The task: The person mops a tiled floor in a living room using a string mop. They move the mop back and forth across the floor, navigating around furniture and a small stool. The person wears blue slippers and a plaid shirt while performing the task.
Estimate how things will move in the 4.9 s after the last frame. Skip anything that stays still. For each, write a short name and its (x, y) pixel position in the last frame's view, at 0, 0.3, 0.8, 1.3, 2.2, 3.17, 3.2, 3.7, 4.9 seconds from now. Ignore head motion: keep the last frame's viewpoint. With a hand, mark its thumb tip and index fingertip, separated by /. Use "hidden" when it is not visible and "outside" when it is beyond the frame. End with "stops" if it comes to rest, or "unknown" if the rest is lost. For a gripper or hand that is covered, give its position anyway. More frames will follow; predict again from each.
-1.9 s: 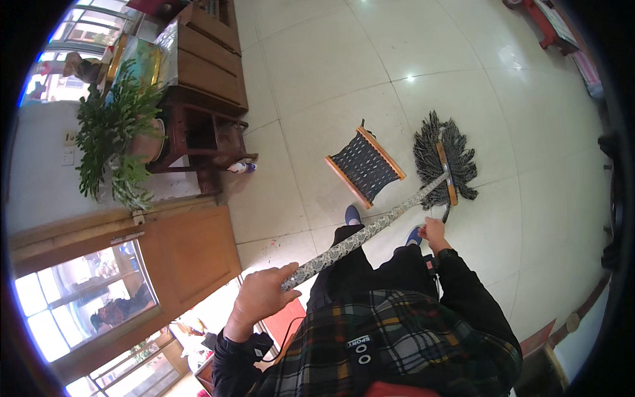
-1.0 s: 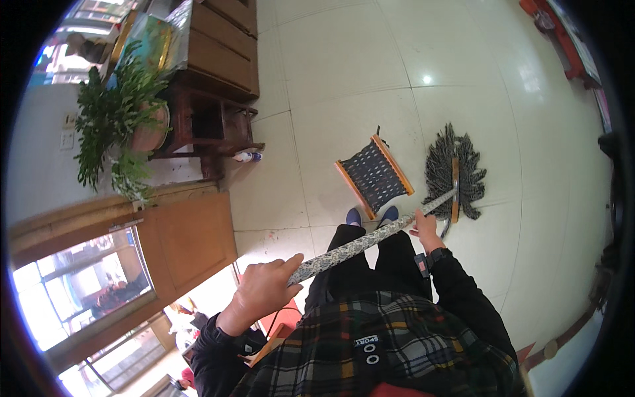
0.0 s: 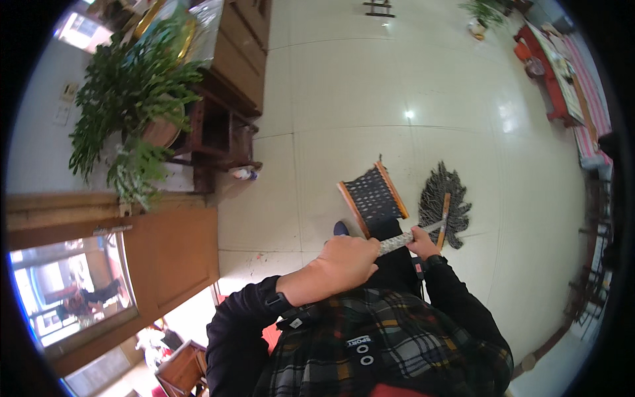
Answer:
gray string mop with patterned handle: (440, 223) (448, 219) (459, 204) (472, 173) (473, 128) (409, 37) (413, 38) (479, 81) (446, 20)
left hand: (374, 269)/(365, 251) (371, 258)/(368, 236) (367, 225)/(366, 203) (409, 130)/(409, 115) (415, 82)/(420, 83) outside outside (395, 25)/(402, 28) outside
right hand: (403, 239)/(411, 236) (400, 233)/(408, 229) (395, 220)/(404, 219) (409, 183)/(411, 187) (425, 143)/(427, 142) (327, 31)/(334, 44) (333, 30)/(340, 43) (422, 80)/(419, 87) (395, 39)/(397, 40)

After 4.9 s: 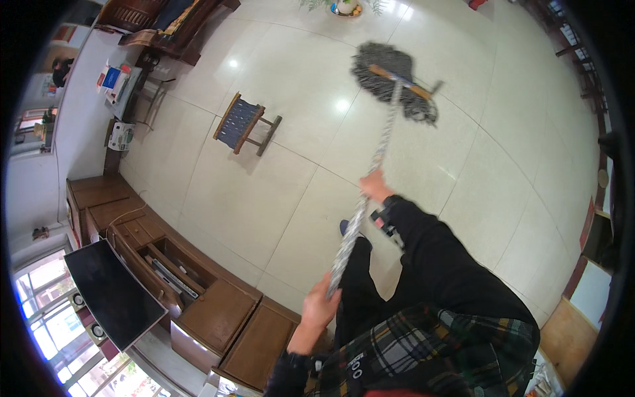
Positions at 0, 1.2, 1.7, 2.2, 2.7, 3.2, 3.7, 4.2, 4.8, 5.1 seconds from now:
gray string mop with patterned handle: (398, 87) (376, 3) (317, 5) outside outside outside outside outside outside outside
left hand: (339, 294)/(330, 273) (299, 133)/(292, 107) (293, 183)/(273, 169) (244, 123)/(238, 118) (203, 50)/(204, 56) (205, 40)/(203, 44) (179, 10)/(184, 15) outside outside outside
right hand: (365, 191)/(367, 189) (339, 75)/(348, 81) (293, 126)/(298, 124) (263, 92)/(277, 92) (240, 51)/(248, 52) (236, 26)/(242, 27) (220, 2)/(231, 1) outside outside outside

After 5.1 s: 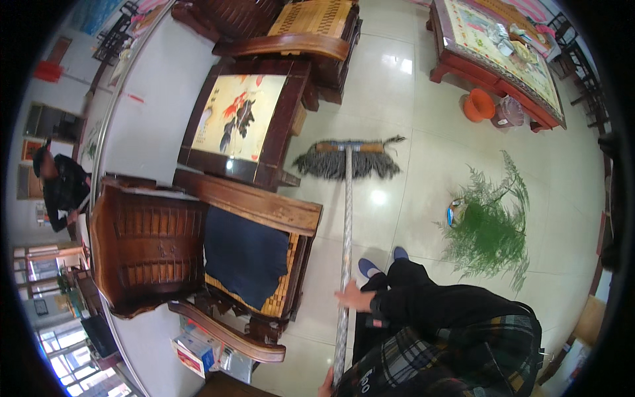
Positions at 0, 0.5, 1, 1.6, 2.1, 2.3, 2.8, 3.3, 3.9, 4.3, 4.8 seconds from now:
gray string mop with patterned handle: (349, 153) (382, 105) (409, 22) (404, 49) (387, 129) (387, 125) (408, 43) (422, 22) (399, 60) (396, 79) (411, 27)
left hand: (347, 376)/(330, 357) (340, 326)/(319, 303) (389, 204)/(373, 179) (388, 209)/(373, 187) (318, 342)/(306, 321) (316, 341)/(307, 322) (382, 191)/(367, 169) (413, 117)/(401, 102) (365, 245)/(351, 216) (333, 283)/(319, 257) (394, 136)/(379, 118)
right hand: (333, 293)/(347, 286) (338, 232)/(351, 232) (379, 124)/(391, 124) (377, 148)/(386, 149) (327, 277)/(335, 272) (323, 269)/(340, 265) (374, 133)/(381, 133) (402, 84)/(409, 87) (362, 168)/(374, 166) (347, 191)/(359, 191) (380, 94)/(385, 98)

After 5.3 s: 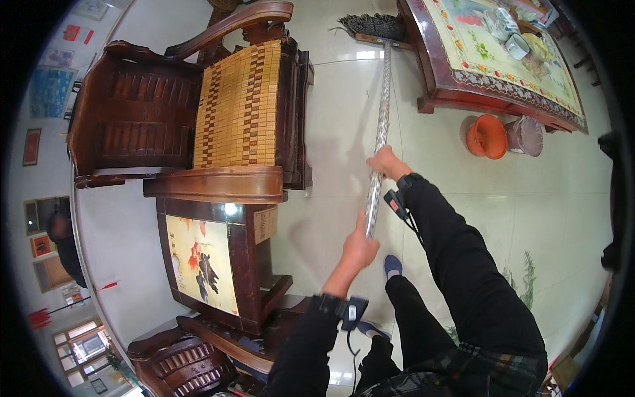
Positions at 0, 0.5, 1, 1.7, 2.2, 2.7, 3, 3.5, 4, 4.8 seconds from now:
gray string mop with patterned handle: (387, 44) (369, 111) (390, 238) (487, 223) (413, 308) (448, 316) (507, 281) (492, 293) (350, 352) (361, 376)
left hand: (372, 242)/(359, 210) (349, 362)/(332, 337) outside (306, 393)/(307, 371) outside outside outside outside outside outside
right hand: (366, 161)/(379, 156) (346, 260)/(360, 250) (320, 370)/(339, 360) (357, 294)/(369, 290) (298, 380)/(312, 371) (307, 383)/(321, 373) (387, 322)/(389, 320) (412, 329)/(412, 326) (349, 385)/(356, 383) outside

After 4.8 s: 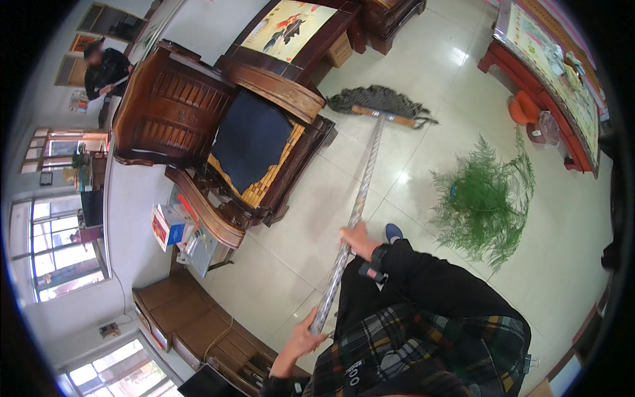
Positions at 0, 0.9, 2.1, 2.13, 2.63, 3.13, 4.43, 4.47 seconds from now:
gray string mop with patterned handle: (382, 117) (366, 152) (363, 248) (367, 243) (417, 194) (361, 255) (347, 292) (348, 292)
left hand: (325, 335)/(316, 306) (345, 344)/(334, 323) outside outside (393, 335)/(391, 315) (377, 389)/(364, 377) outside/(387, 386) (402, 396)/(389, 385)
right hand: (342, 228)/(348, 230) (354, 247)/(364, 242) (319, 337)/(329, 333) (323, 332)/(331, 330) (408, 251)/(413, 247) (377, 304)/(380, 300) (377, 326)/(381, 319) (379, 325)/(383, 318)

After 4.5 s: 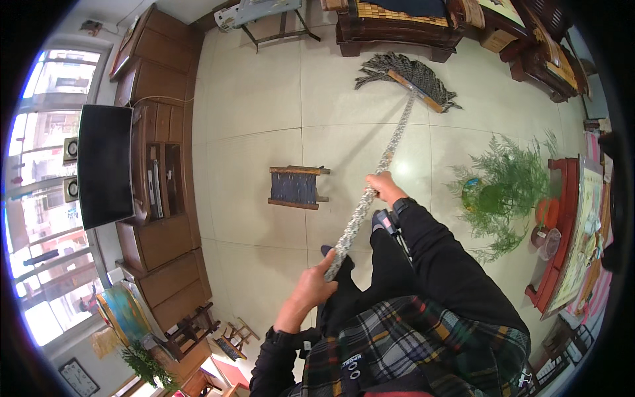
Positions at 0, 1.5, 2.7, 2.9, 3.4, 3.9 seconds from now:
gray string mop with patterned handle: (414, 91) (375, 219) (285, 331) (264, 333) (284, 334) (389, 326)
left hand: (332, 284)/(330, 251) (270, 375)/(266, 356) outside/(241, 389) outside outside (263, 389)/(264, 376)
right hand: (364, 180)/(368, 181) (305, 295)/(308, 296) (281, 344)/(280, 340) (254, 355)/(257, 357) (231, 366)/(236, 367) (322, 321)/(323, 322)

